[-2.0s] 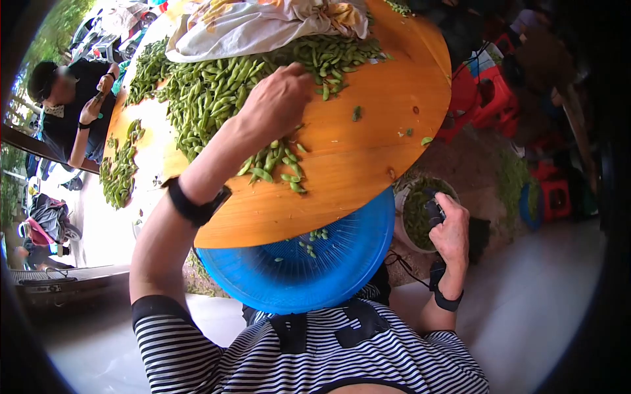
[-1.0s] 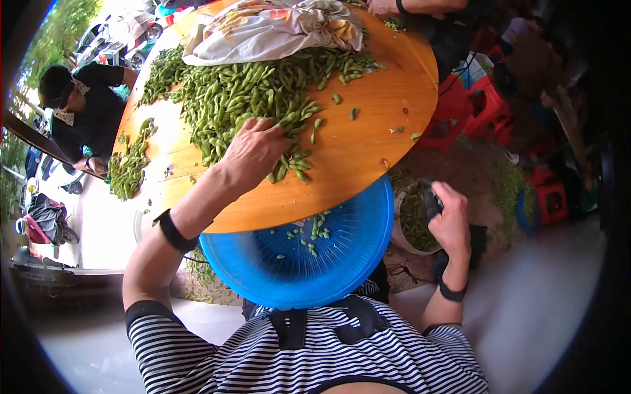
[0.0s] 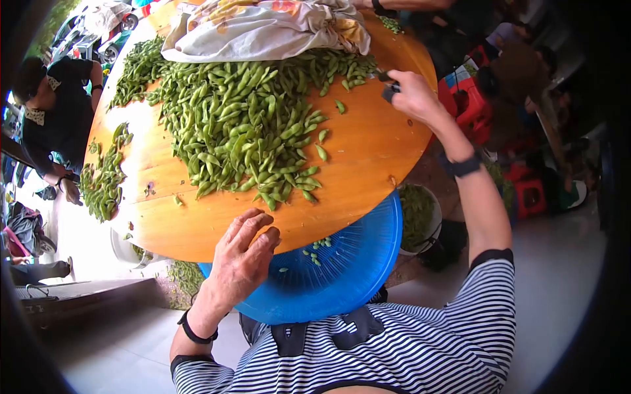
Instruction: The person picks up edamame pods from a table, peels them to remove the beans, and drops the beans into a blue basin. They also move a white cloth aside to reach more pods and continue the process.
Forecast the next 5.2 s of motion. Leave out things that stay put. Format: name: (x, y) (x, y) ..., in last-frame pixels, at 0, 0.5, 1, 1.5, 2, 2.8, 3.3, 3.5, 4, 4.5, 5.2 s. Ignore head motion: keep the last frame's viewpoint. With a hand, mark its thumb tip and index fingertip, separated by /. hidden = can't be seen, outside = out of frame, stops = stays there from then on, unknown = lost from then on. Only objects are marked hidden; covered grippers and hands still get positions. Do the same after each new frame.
green edamame pod: hidden hidden hidden hidden hidden (295, 200) (312, 205) (316, 208) (332, 220) (325, 220) (326, 226)
left hand: (271, 244)/(277, 234) (260, 272)/(265, 263) (265, 266)/(266, 258) (266, 264)/(267, 257) (213, 270)/(210, 266) (292, 215)/(291, 197) (303, 215)/(305, 213) (311, 219)/(310, 217) (328, 232)/(327, 227) (318, 217)/(322, 229) (324, 231)/(328, 228)
right hand: (398, 91)/(388, 79) (349, 91)/(343, 84) (333, 104)/(316, 93) (321, 73)/(310, 62) (341, 122)/(336, 112) (325, 214)/(321, 207) (331, 226)/(324, 221) (336, 224)/(330, 224) (355, 224)/(337, 227) (345, 233)/(345, 230) (344, 242)/(346, 228)

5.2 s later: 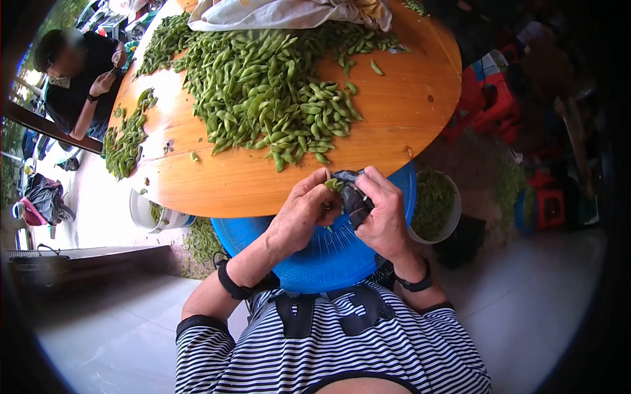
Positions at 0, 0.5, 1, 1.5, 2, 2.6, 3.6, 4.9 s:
green edamame pod: (334, 185) (344, 189) (432, 205) hidden hidden hidden hidden hidden
green edamame pod: hidden hidden hidden (351, 183) (348, 191) (347, 204) hidden hidden
left hand: (331, 190)/(337, 187) (339, 195)/(347, 194) (309, 180)/(323, 173) (346, 188)/(344, 188) (345, 200)/(338, 194) (347, 211)/(348, 190) (290, 136)/(297, 131) (346, 216)/(340, 208)
right hand: (352, 204)/(353, 188) (360, 205)/(361, 189) (463, 219)/(459, 205) (381, 208)/(373, 195) (367, 203)/(366, 217) (361, 214)/(357, 216) (454, 215)/(453, 200) (374, 205)/(360, 214)

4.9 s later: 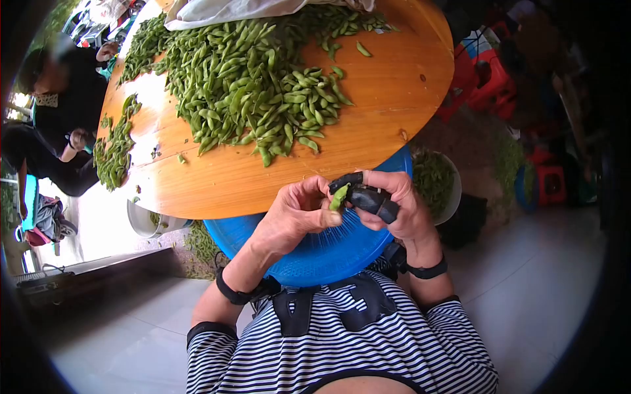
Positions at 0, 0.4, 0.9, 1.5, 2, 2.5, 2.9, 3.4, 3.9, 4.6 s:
green edamame pod: (339, 197) (333, 190) (329, 192) (334, 204) (343, 190) (337, 195) (349, 189) (457, 168) hidden hidden
green edamame pod: hidden hidden hidden hidden hidden hidden hidden hidden (318, 176) (334, 189)
left hand: (339, 210)/(333, 201) (329, 189)/(329, 209) (331, 197)/(338, 196) (330, 202)/(340, 209) (341, 199)/(337, 203) (336, 210)/(342, 214) (340, 224)/(343, 221) (268, 152)/(279, 144) (309, 170)/(315, 184) (327, 193)/(324, 199)
right hand: (368, 198)/(354, 207) (354, 209)/(352, 199) (344, 213)/(348, 197) (356, 210)/(353, 200) (350, 199)/(352, 175) (344, 200)/(345, 182) (393, 206)/(354, 186) (467, 189)/(468, 171) (450, 180)/(451, 165) (359, 198)/(341, 202)

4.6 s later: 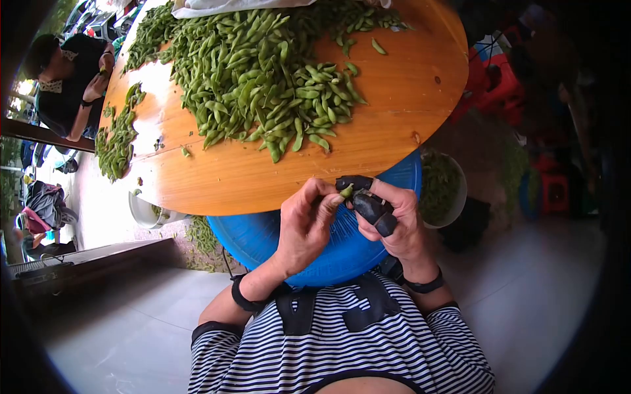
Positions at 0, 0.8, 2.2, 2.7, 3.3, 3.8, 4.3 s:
white cloth with floral print: (246, 6) (246, 6) (246, 6) (246, 6) outside outside outside
heap of green edamame pods: (258, 77) (258, 77) (258, 77) (250, 67) (262, 60) stops
green edamame pod: (346, 192) (334, 200) hidden hidden hidden hidden hidden
left hand: (338, 195)/(334, 201) (330, 202)/(331, 189) (313, 188)/(321, 153) (331, 80)/(345, 51) (228, 1)/outside unknown
right hand: (373, 205)/(352, 206) (350, 219)/(352, 207) (481, 201)/(481, 194) (470, 193)/(471, 181) (395, 60)/(388, 48) outside outside

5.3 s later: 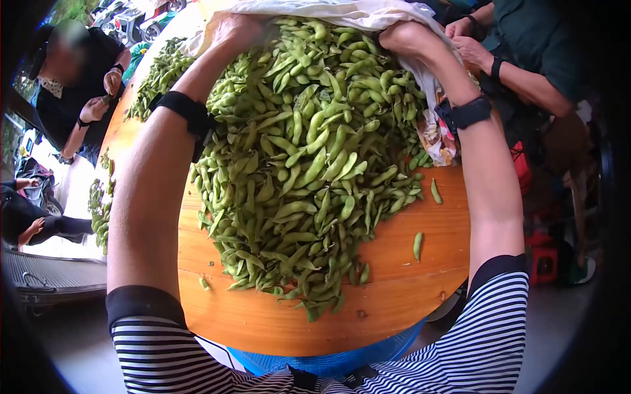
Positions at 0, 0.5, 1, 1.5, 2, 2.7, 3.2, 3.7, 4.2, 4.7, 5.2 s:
white cloth with floral print: (345, 13) outside outside (325, 7) (333, 44) (339, 83) stops
heap of green edamame pods: (304, 163) (307, 156) (304, 156) (303, 167) (299, 193) (293, 228) (299, 257) (303, 222) (298, 226) (322, 268) (307, 217)
left hand: (264, 18)/(255, 14) (261, 10)/(265, 11) (254, 4)/(272, 7) (253, 13)/(278, 9) (256, 63)/(273, 62) (240, 176)/(246, 125) (263, 258)/(287, 231) (314, 319)/(337, 303) (334, 298)/(348, 273) (261, 246)/(267, 217) (244, 126)/(248, 86)
right hand: (374, 36)/(374, 40) (360, 19)/(353, 18) (368, 16)/(363, 13) (371, 57)/(364, 50) (361, 93)/(347, 63) (340, 168)/(334, 134) (364, 270)/(364, 244) (378, 335)/(378, 321) (390, 341)/(392, 332) (409, 346)/(405, 338) (390, 338)/(390, 331)

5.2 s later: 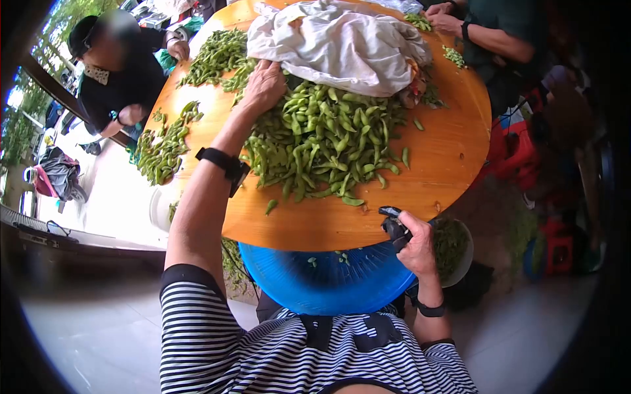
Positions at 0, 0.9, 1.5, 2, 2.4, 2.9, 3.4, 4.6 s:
heap of green edamame pods: (320, 138) (317, 132) (305, 131) stops
small green edamame pod: (238, 183) (238, 183) (238, 183) (238, 183) (236, 183) (229, 160) (368, 243) (361, 251)
left hand: (278, 73)/(281, 51) (256, 76)/(238, 81) (241, 87)/(232, 84) (197, 192)/(197, 186) (231, 189)/(226, 185) (229, 165)/(226, 158) (355, 252)/(359, 248) (358, 264)/(358, 237)
right hand: (391, 229)/(390, 220) (397, 227)/(391, 223) (397, 231)/(392, 222) (397, 227)/(389, 217) (397, 225)/(389, 216) (397, 225)/(391, 219) (374, 261)/(368, 256) (366, 263)/(367, 265)

